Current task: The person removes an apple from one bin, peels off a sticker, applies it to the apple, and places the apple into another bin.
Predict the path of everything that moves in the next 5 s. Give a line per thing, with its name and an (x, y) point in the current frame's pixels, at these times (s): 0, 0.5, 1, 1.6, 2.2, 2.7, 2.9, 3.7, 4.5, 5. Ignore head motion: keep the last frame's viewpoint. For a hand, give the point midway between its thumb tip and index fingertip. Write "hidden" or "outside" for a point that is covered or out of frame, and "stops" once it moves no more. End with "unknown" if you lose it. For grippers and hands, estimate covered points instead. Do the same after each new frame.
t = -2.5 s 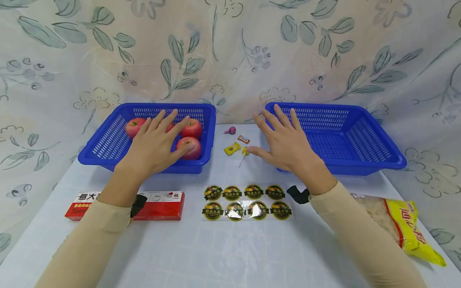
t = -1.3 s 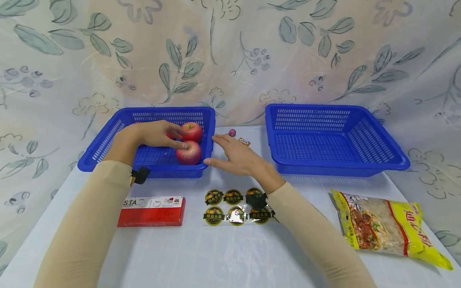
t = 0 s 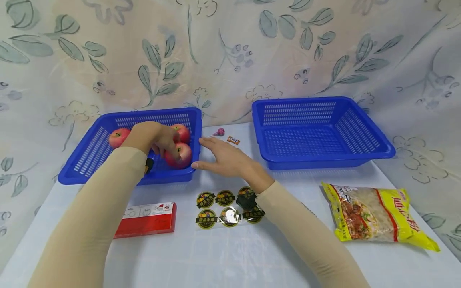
red apple: (178, 155) (173, 139) (203, 145) (224, 152) (226, 174) stops
round black and gold sticker: (205, 200) (205, 200) (205, 200) (205, 200) (205, 200) (205, 200) (205, 200) (205, 200) (207, 205) (207, 210)
round black and gold sticker: (225, 198) (225, 198) (225, 198) (225, 198) (225, 198) (225, 198) (225, 198) (225, 198) (227, 207) (227, 211)
clear sticker sheet: (239, 206) (239, 206) (239, 206) (239, 206) (239, 206) (239, 206) (239, 206) (239, 206) (242, 216) (243, 219)
left hand: (181, 152) (176, 138) (206, 145) (221, 153) (223, 174) (224, 172) (223, 170) (202, 205) (207, 210) (206, 212)
right hand: (197, 151) (203, 145) (215, 139) (234, 151) (234, 170) (234, 167) (233, 166) (240, 169) (218, 197) (212, 204)

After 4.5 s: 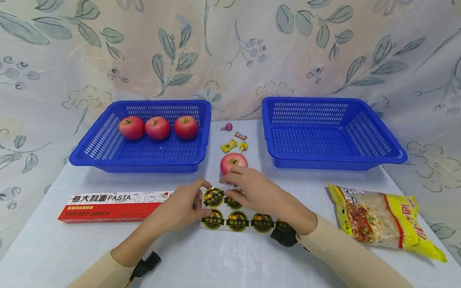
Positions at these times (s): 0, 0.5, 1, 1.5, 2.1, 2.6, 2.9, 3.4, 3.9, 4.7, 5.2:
red apple: (234, 166) (234, 166) (234, 166) (234, 166) (234, 165) (235, 165) (235, 164) (235, 165) (236, 165) (238, 169) (258, 173)
round black and gold sticker: (213, 198) (213, 203) (213, 197) (227, 188) (235, 179) (235, 177) (235, 176) (236, 176) (235, 175) (235, 179) (257, 184)
left hand: (213, 203) (212, 204) (207, 212) (221, 193) (228, 178) (227, 177) (227, 176) (229, 174) (230, 177) (230, 179) (236, 173)
right hand: (224, 190) (219, 197) (221, 194) (235, 185) (244, 178) (244, 175) (244, 171) (242, 169) (238, 166) (238, 171) (260, 177)

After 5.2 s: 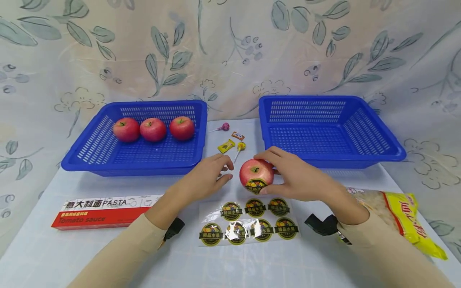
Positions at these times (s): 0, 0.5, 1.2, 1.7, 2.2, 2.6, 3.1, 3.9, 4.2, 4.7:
red apple: (256, 175) (287, 145) (289, 109) (280, 115) (277, 121) stops
round black and gold sticker: (256, 186) (290, 153) (289, 115) (280, 120) (278, 126) stops
left hand: (234, 174) (258, 158) (275, 144) (275, 145) (274, 144) (264, 149) (227, 131) (185, 105) (176, 111) (184, 121)
right hand: (258, 178) (289, 145) (290, 109) (282, 115) (280, 120) (282, 112) (259, 130) (211, 157) (203, 160) (200, 167)

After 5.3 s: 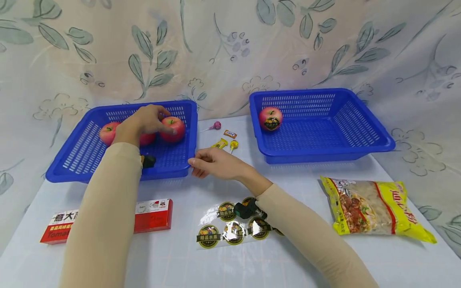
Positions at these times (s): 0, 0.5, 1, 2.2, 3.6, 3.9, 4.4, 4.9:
red apple: (171, 130) (174, 113) (203, 137) (232, 173) stops
round black and gold sticker: (227, 211) (227, 211) (227, 211) (227, 211) (227, 211) (227, 215) (229, 209) (234, 192)
left hand: (173, 123) (178, 108) (204, 133) (230, 173) (216, 218) (216, 220) (222, 214) (225, 194)
right hand: (192, 168) (204, 161) (224, 145) (240, 173) (233, 208) (232, 211) (236, 202) (240, 189)

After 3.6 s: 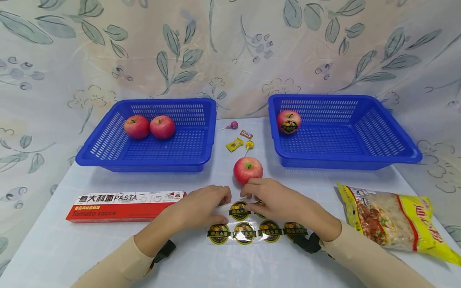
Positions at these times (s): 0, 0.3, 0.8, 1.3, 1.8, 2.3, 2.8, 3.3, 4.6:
round black and gold sticker: (240, 210) (240, 213) (242, 206) (247, 190) (249, 183) (251, 183) (250, 183) (250, 182) (248, 179)
left hand: (228, 214) (228, 216) (234, 211) (239, 192) (240, 184) (241, 182) (242, 178) stops
right hand: (245, 206) (245, 209) (250, 200) (254, 188) (258, 182) (256, 176) (254, 173) stops

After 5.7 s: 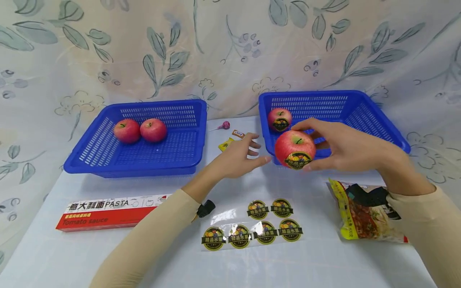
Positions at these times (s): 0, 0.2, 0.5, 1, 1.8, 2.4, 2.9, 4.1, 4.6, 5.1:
red apple: (295, 150) (305, 134) (308, 118) (306, 113) (303, 120) stops
red apple: (153, 130) (153, 130) (153, 130) (153, 130) (153, 130) (153, 130) (153, 130) (155, 131) (155, 123) (165, 122)
round black and gold sticker: (297, 161) (309, 144) (311, 126) (307, 116) (306, 126) stops
left hand: (266, 148) (275, 143) (277, 145) (277, 145) (275, 144) (216, 125) (177, 116) (154, 128) (156, 120) (169, 121)
right hand: (297, 152) (310, 136) (313, 118) (310, 110) (309, 113) (266, 117) (225, 151) (201, 163) (201, 163) (212, 153)

